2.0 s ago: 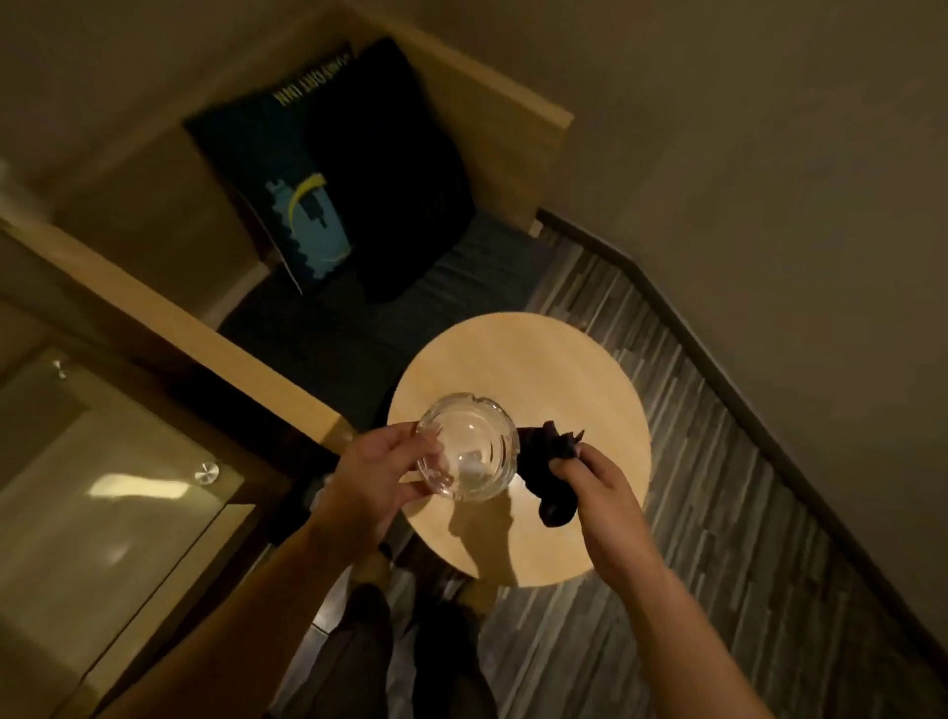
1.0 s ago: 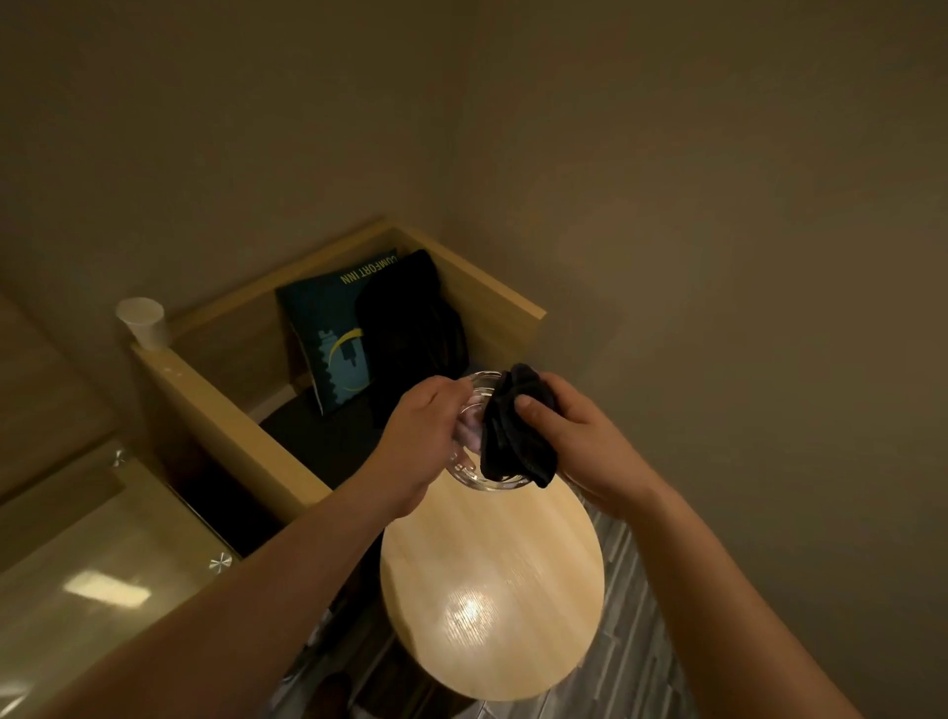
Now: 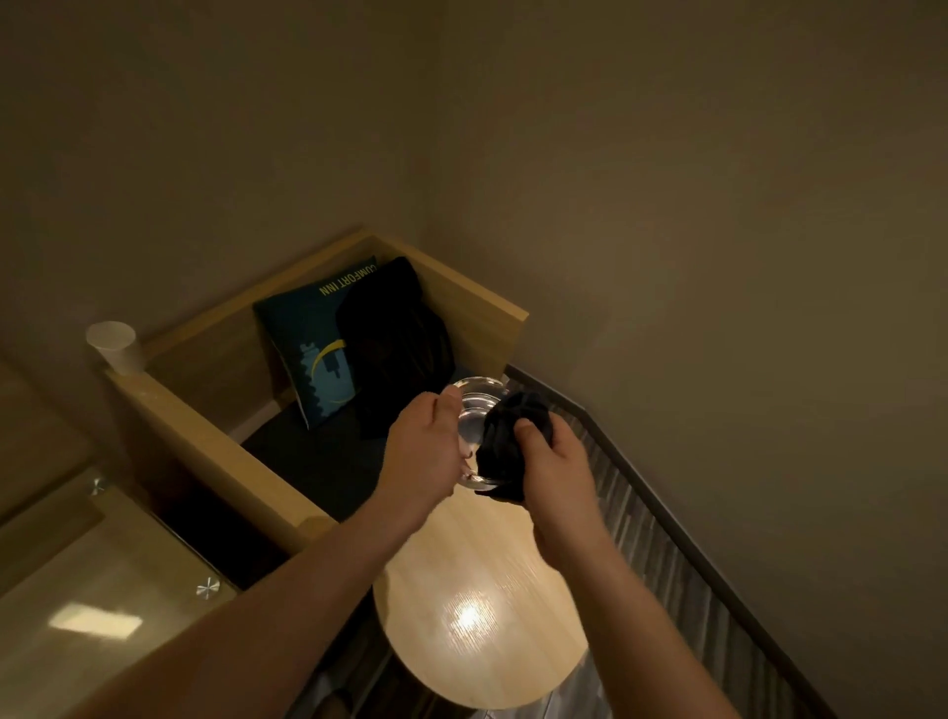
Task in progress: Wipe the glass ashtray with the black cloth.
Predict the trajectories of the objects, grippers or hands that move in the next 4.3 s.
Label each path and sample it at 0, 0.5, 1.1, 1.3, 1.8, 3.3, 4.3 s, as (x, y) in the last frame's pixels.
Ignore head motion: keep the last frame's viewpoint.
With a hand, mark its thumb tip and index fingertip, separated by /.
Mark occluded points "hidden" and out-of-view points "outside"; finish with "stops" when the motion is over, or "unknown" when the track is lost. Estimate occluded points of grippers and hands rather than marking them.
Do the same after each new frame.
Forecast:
clear glass ashtray: (489, 433) (501, 457) (512, 487) (515, 481) (511, 474) (494, 479) (524, 500)
black cloth: (510, 443) (528, 448) (536, 471) (530, 464) (532, 492) (494, 484) (523, 505)
left hand: (447, 388)/(464, 413) (491, 395)/(501, 443) (501, 416)/(514, 457) (487, 416)/(498, 459) (482, 425)/(495, 450) (468, 437)/(490, 435) (506, 428)/(538, 451)
right hand: (522, 418)/(509, 404) (531, 422)/(517, 411) (536, 448)/(522, 441) (535, 441)/(526, 431) (546, 474)/(537, 454) (495, 469)/(487, 450) (526, 514)/(506, 465)

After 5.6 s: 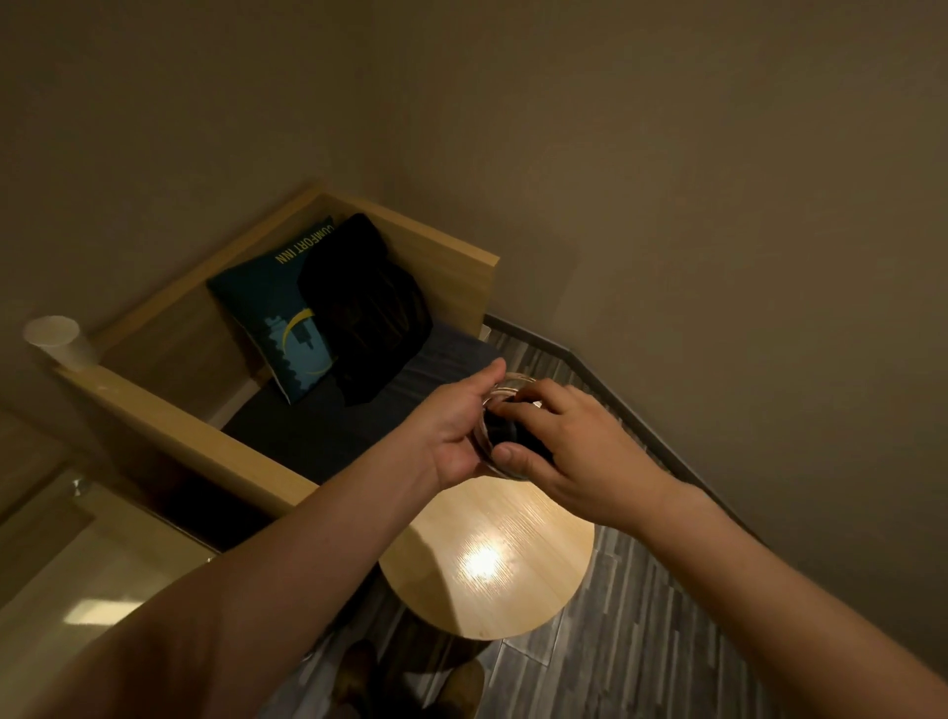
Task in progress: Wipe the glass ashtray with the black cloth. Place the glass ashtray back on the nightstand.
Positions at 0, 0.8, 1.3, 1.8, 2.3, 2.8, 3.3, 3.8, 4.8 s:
clear glass ashtray: (514, 426) (468, 460) (397, 527) (384, 515) (315, 530) (137, 589) outside outside outside
black cloth: (514, 427) (514, 446) (454, 534) (433, 557) (433, 557) (433, 557) hidden hidden hidden
left hand: (506, 362)/(535, 398) (448, 418)/(469, 437) (364, 508)/(394, 509) (343, 490)/(376, 493) (261, 514)/(310, 510) (38, 609)/(108, 607) outside outside outside
right hand: (494, 447)/(490, 409) (512, 424)/(505, 414) (446, 537)/(452, 519) (445, 499)/(430, 512) (357, 508)/(350, 517) (191, 532)/(185, 541) outside outside outside

